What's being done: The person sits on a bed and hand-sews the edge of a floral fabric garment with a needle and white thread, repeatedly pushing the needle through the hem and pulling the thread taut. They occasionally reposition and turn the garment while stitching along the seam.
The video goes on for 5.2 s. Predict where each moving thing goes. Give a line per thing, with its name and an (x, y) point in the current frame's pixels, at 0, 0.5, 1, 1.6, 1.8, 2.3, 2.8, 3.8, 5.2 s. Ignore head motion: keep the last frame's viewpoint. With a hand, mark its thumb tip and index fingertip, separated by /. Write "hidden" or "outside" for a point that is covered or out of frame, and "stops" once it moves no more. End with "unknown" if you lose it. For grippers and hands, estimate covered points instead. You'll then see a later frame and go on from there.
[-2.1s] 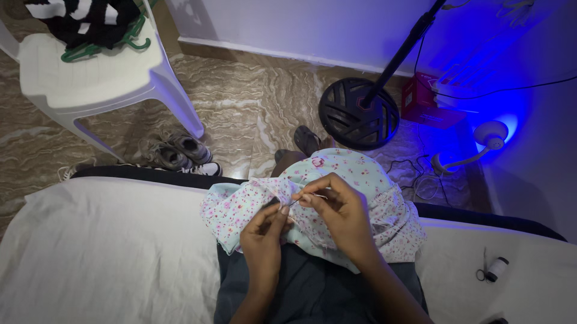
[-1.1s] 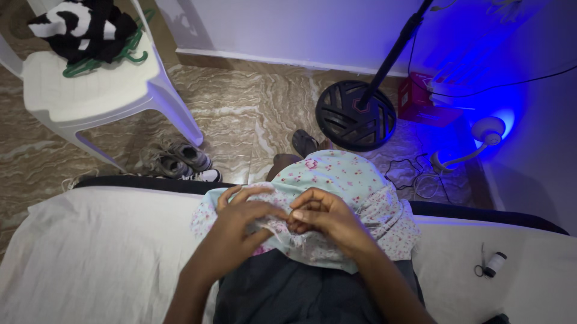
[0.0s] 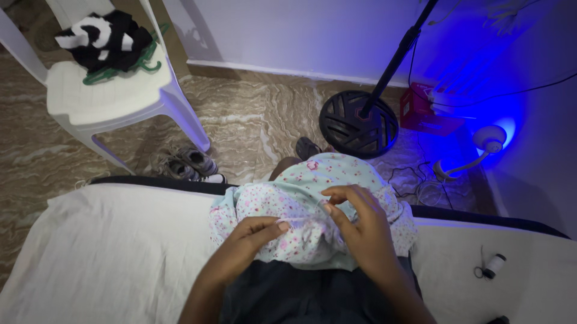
floral fabric garment: (311, 209) (319, 199) (319, 208) (319, 204) (315, 205) (320, 210) (325, 205) (325, 211) (320, 209)
needle with white thread: (302, 221) (304, 237) (392, 237) (310, 234) (316, 235) (380, 237) (307, 230) hidden hidden
left hand: (284, 226)/(286, 242) (298, 243)/(299, 244) (288, 236)/(287, 239) (302, 233)/(303, 238) (297, 232)/(299, 235) (283, 222)/(285, 227) (302, 232)/(302, 237) (281, 247)/(283, 237) (254, 237)/(254, 239)
right hand: (328, 208)/(327, 195) (315, 245)/(314, 235) (576, 210)/(553, 216) (310, 245)/(319, 234) (334, 246)/(336, 245) (550, 230)/(555, 221) (322, 262)/(336, 241) (337, 251)/(348, 217) (409, 203)/(406, 202)

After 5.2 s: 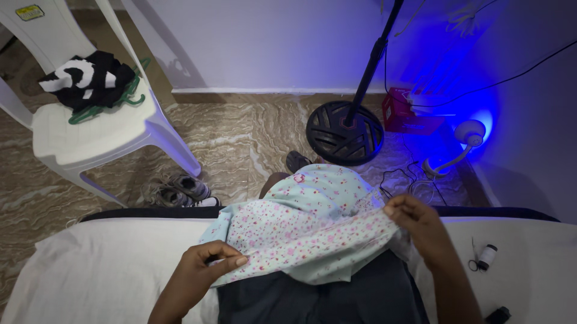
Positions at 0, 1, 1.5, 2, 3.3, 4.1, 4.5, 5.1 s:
floral fabric garment: (305, 227) (309, 223) (308, 211) (308, 223) (299, 226) (306, 226) (310, 223) (304, 223)
needle with white thread: hidden hidden hidden (315, 257) (307, 266) (308, 265) (308, 266) (298, 267)
left hand: (241, 262)/(241, 264) (296, 260)/(291, 256) (302, 256)/(297, 257) (302, 262)/(304, 268) (291, 262)/(300, 263) (301, 270)/(296, 263) (295, 266)/(298, 255) (293, 272)/(294, 255)
right hand: (390, 213)/(388, 212) (324, 260)/(328, 254) (333, 257)/(324, 252) (324, 270)/(326, 252) (321, 285)/(312, 263) (324, 285)/(314, 264) (315, 280)/(315, 273) (308, 280)/(310, 271)

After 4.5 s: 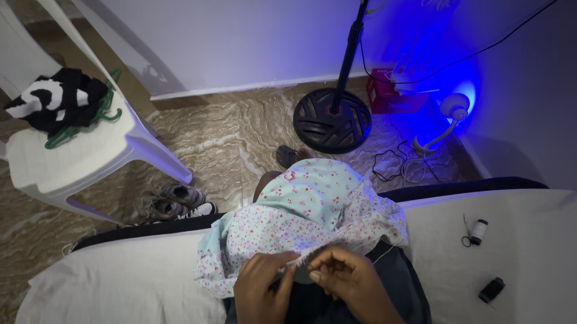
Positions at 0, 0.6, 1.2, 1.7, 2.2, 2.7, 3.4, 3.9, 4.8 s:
floral fabric garment: (302, 220) (296, 221) (293, 220) (289, 220) (289, 221) (284, 224) (302, 227) (294, 226) (298, 221)
needle with white thread: (305, 264) (295, 265) (292, 259) (286, 256) (297, 243) (295, 251) (318, 207) (300, 238) (333, 209)
left hand: (291, 266)/(293, 255) (289, 272)/(288, 256) (282, 274)/(282, 253) (276, 269)/(272, 254) (278, 268)/(277, 250) (271, 260)/(274, 246) (286, 258)/(289, 243) (286, 265)/(289, 250) (277, 265)/(280, 250)
right hand: (313, 277)/(313, 269) (307, 277)/(308, 268) (306, 278)/(310, 265) (302, 275)/(310, 260) (295, 256)/(305, 232) (305, 255)/(305, 256) (335, 178)/(329, 182) (311, 240)/(303, 233) (380, 164)/(379, 145)

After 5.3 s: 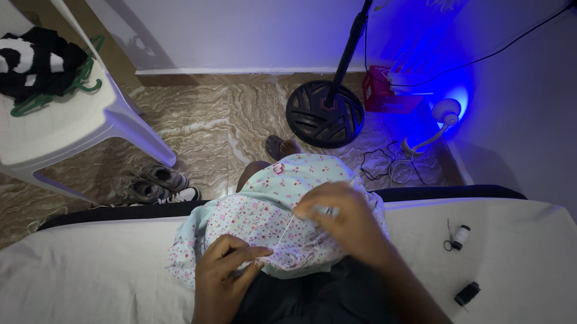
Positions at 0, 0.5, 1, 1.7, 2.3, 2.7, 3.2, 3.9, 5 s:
floral fabric garment: (281, 218) (285, 218) (283, 217) (282, 219) (285, 220) (289, 221) (286, 219) (293, 220) (282, 220)
needle with white thread: (287, 229) (357, 178) (351, 188) hidden hidden (340, 194) (322, 214) hidden hidden
left hand: (262, 263)/(266, 248) (256, 266)/(262, 250) (256, 269)/(257, 254) (258, 260)/(253, 268) (264, 257)/(262, 252) (262, 254)/(258, 247) (256, 260)/(254, 253) (268, 212)/(272, 206) (255, 243)/(255, 239)
right hand: (305, 214)/(301, 211) (423, 123)/(429, 122) (425, 130)/(426, 127) (304, 253)/(299, 242) (333, 227)/(327, 220) (351, 186)/(344, 183) (324, 228)/(323, 219) (374, 184)/(371, 183) (334, 283)/(321, 273)

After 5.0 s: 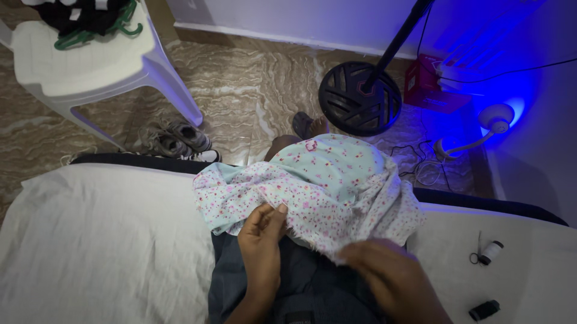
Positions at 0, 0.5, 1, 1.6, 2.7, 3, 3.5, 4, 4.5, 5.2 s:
floral fabric garment: (311, 193) (307, 191) (307, 188) (308, 187) (307, 186) (306, 186) (307, 185) (313, 188) (318, 196) (324, 199)
needle with white thread: hidden (298, 218) (298, 214) (294, 212) (288, 208) (287, 207) (281, 210) (286, 219) (291, 228) (315, 240)
left hand: (279, 212)/(279, 208) (280, 211)/(282, 210) (286, 212)/(288, 216) (284, 216)/(279, 208) (280, 214)/(272, 210) (278, 214)/(271, 210) (282, 219)/(276, 210) (267, 216)/(281, 193) (277, 229)/(274, 232) (308, 241)/(308, 212)
right hand: (358, 265)/(346, 253) (310, 233)/(303, 216) (307, 228)/(301, 213) (304, 222)/(302, 215) (299, 213)/(299, 205) (299, 215)/(297, 207) (294, 221)/(286, 207) (301, 213)/(290, 209) (304, 237)/(306, 220) (324, 247)/(321, 235)

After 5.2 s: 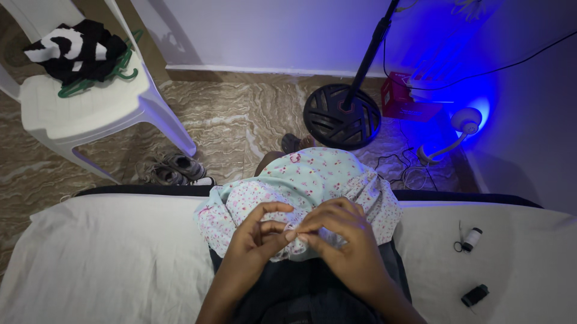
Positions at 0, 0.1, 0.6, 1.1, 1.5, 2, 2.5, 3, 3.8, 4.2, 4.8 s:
needle with white thread: (297, 233) (300, 228) (346, 227) (310, 226) (381, 220) (305, 234) (356, 227) (310, 239) (298, 223) (292, 213) (306, 240)
left hand: (292, 237)/(291, 212) (290, 236)/(289, 212) (282, 231)/(278, 213) (285, 231)/(281, 214) (278, 230)/(275, 214) (288, 232)/(282, 217) (284, 226)/(278, 213) (290, 233)/(286, 217) (288, 226)/(291, 236) (288, 224)/(295, 229) (279, 215)/(288, 220)
right hand: (305, 239)/(302, 228) (310, 232)/(306, 224) (426, 183)/(417, 177) (330, 228)/(331, 221) (502, 204)/(511, 207) (306, 246)/(307, 231) (434, 232)/(437, 223) (345, 245)/(352, 227) (354, 203)/(347, 181) (314, 227)/(300, 214) (324, 281)/(309, 255)

